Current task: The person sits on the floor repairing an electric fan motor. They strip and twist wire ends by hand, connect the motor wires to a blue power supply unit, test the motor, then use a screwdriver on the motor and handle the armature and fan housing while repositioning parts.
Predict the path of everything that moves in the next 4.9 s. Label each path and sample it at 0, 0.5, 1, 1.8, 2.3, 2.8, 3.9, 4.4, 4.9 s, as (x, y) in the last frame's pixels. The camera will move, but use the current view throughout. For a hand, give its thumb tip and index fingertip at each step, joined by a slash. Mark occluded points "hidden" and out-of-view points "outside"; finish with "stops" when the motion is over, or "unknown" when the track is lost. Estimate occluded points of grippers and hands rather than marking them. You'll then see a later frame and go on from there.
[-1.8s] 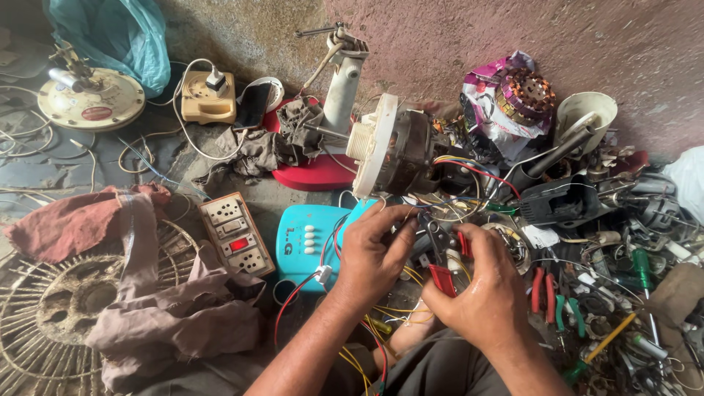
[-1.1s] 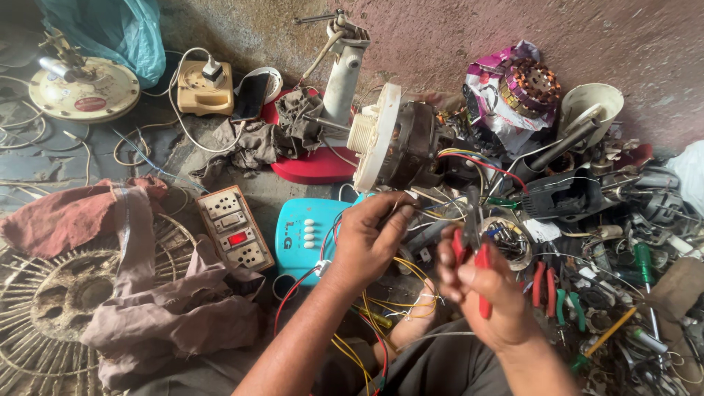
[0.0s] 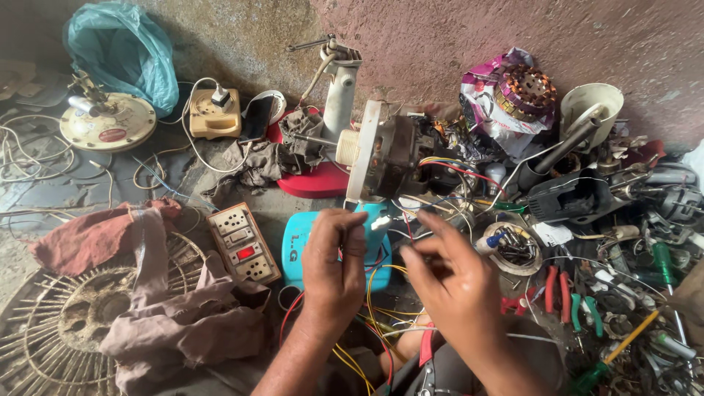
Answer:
small white cylindrical capacitor: hidden hidden (420, 274) (391, 278) (390, 266) hidden (460, 241) stops
multicoloured motor lead wires: (453, 168) (453, 168) (453, 168) (453, 168) (453, 168) (453, 168) (453, 168) (445, 133) (473, 125)
left hand: (358, 233)/(358, 220) (370, 226)/(375, 219) (386, 211)/(400, 208) (406, 224)/(414, 227) (403, 215)/(412, 217) (397, 216)/(405, 218) (371, 225)/(377, 229) (394, 204)/(382, 200) (436, 155)/(432, 154)
right hand: (409, 256)/(419, 223) (400, 230)/(405, 214) (420, 226)/(423, 218) (429, 223)/(428, 219) (428, 221)/(428, 208) (413, 227)/(414, 227) (475, 222)/(477, 215) (437, 182)/(424, 189) (436, 182)/(431, 188)

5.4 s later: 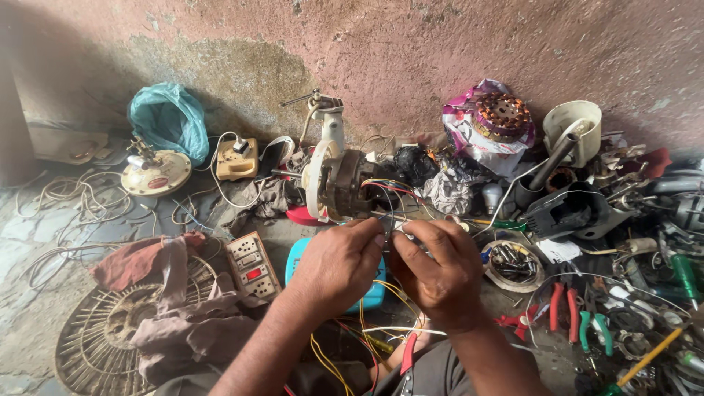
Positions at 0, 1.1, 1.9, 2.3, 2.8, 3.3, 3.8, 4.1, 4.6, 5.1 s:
left hand: (380, 239)/(375, 240) (363, 270)/(369, 259) (318, 249)/(319, 224) (366, 260)/(376, 237) (359, 246)/(360, 218) (371, 247)/(374, 237) (368, 239)/(370, 219) (363, 249)/(372, 228) (366, 263)/(384, 241) (365, 264)/(383, 243)
right hand: (396, 249)/(397, 236) (396, 260)/(401, 252) (368, 247)/(361, 266) (365, 261)/(368, 266) (424, 191)/(426, 187) (406, 248)/(406, 245) (429, 215)/(434, 215) (391, 254)/(387, 239) (400, 242)/(402, 237) (403, 255)/(410, 252)

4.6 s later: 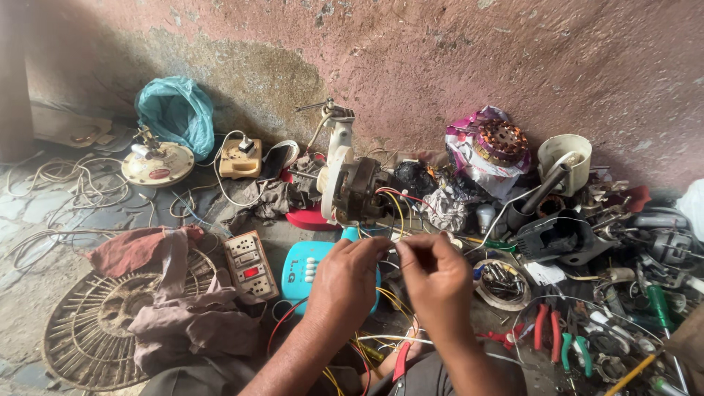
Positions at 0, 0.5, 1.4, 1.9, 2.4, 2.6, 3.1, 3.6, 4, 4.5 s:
yellow test lead wires: (363, 352) (363, 352) (363, 352) (363, 352) (363, 352) (363, 352) (363, 352) (363, 352) (363, 352) outside
multicoloured motor lead wires: (398, 200) (398, 199) (395, 199) (393, 201) (391, 200) (387, 198) stops
left hand: (369, 266)/(388, 245) (367, 266)/(386, 248) (376, 264)/(377, 253) (356, 267)/(355, 248) (373, 256)/(371, 247) (352, 245)/(351, 244) (351, 248)/(352, 244) (352, 264)/(352, 238) (257, 361)/(254, 340) (297, 359)/(283, 336)
right hand: (402, 248)/(405, 243) (405, 260)/(411, 258) (407, 255)/(399, 266) (444, 315)/(442, 319) (393, 261)/(392, 246) (378, 254)/(379, 243) (383, 252)/(386, 247) (388, 268)/(394, 245) (352, 386)/(349, 363) outside/(324, 369)

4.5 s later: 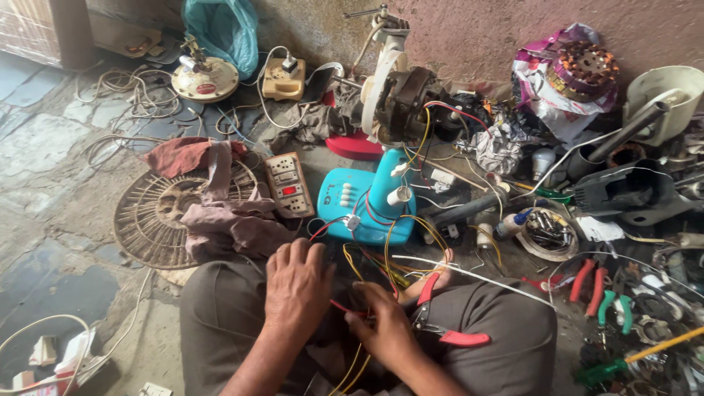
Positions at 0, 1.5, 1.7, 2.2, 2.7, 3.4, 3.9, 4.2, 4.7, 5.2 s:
yellow test lead wires: (361, 308) (442, 296) (431, 297) (389, 263) (470, 368) (441, 374) (465, 388) (437, 382) (460, 389) (465, 381)
white plug with red and green cord: (352, 221) (352, 221) (352, 221) (352, 221) (352, 221) (352, 221) (341, 225) (344, 214) (279, 170) (299, 206)
left hand: (333, 270)/(321, 247) (379, 346)/(385, 322) (385, 349)/(390, 319) (372, 329)/(377, 303) outside/(429, 372) (338, 269)/(336, 255) (328, 252)/(327, 237) (313, 247)/(317, 224) (268, 185)/(268, 181) (419, 269)/(442, 246)
right hand: (349, 316)/(357, 284) (473, 262)/(483, 248) (488, 299)/(485, 252) (416, 367)/(415, 333) (569, 268)/(525, 258) (564, 288)/(540, 280) (562, 289)/(543, 282) (553, 292)/(538, 280) (562, 293)/(544, 279) (572, 300)/(557, 292)

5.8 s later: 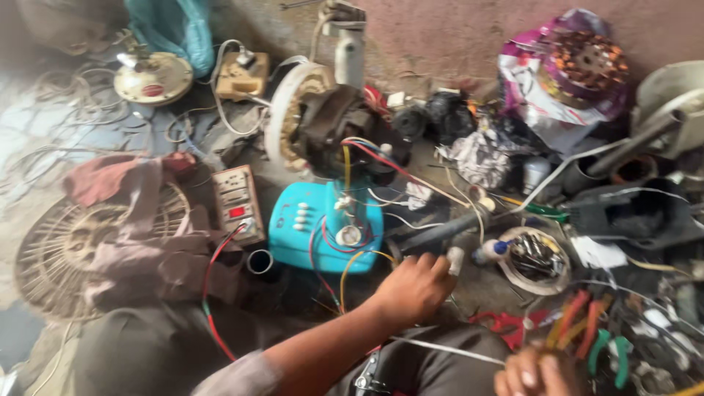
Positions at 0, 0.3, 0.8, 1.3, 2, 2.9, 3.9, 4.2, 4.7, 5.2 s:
yellow test lead wires: (347, 286) (333, 332) (328, 308) (323, 293) (351, 353) (352, 334) (379, 339) (378, 343) (364, 346) (350, 355)
left hand: (441, 293)/(440, 284) (238, 255)/(237, 251) (223, 175)/(230, 159) (229, 165)/(236, 151) (358, 359)/(362, 342) (216, 248)/(220, 234) (336, 241)/(337, 227) (340, 238)/(339, 223) (311, 236)/(307, 217) (304, 234)/(301, 216)
right hand: (550, 352)/(539, 338) (562, 319)/(546, 308) (509, 268)/(498, 266) (499, 274)/(486, 261) (428, 328)/(421, 322) (506, 263)/(504, 249) (475, 231)/(472, 216) (469, 231)/(465, 216) (483, 231)/(475, 218) (440, 239)/(428, 233)

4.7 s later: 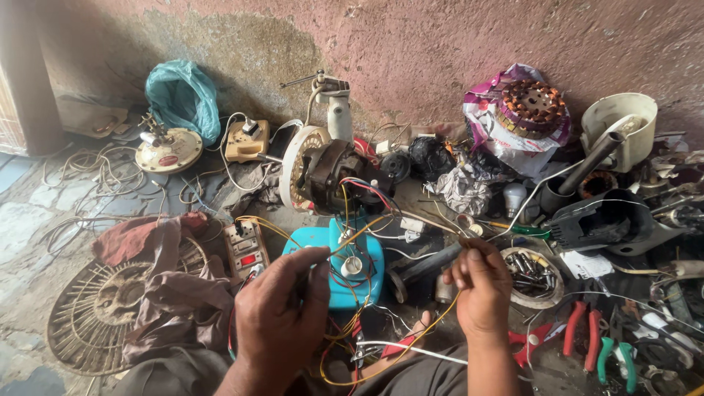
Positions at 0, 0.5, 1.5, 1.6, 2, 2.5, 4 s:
yellow test lead wires: (380, 371) (368, 380) (352, 338) (349, 326) (328, 325) (332, 346) (361, 377)
left hand: (324, 267)/(320, 251) (319, 265)/(316, 249) (321, 271)/(321, 258) (319, 281)/(316, 269) (275, 298)/(271, 288) (277, 298)/(272, 286) (313, 282)/(310, 270)
right hand: (474, 255)/(466, 244) (438, 267)/(426, 263) (454, 270)/(443, 261) (469, 269)/(458, 263) (497, 282)/(485, 269) (531, 294)/(516, 291) (497, 289)/(489, 274)

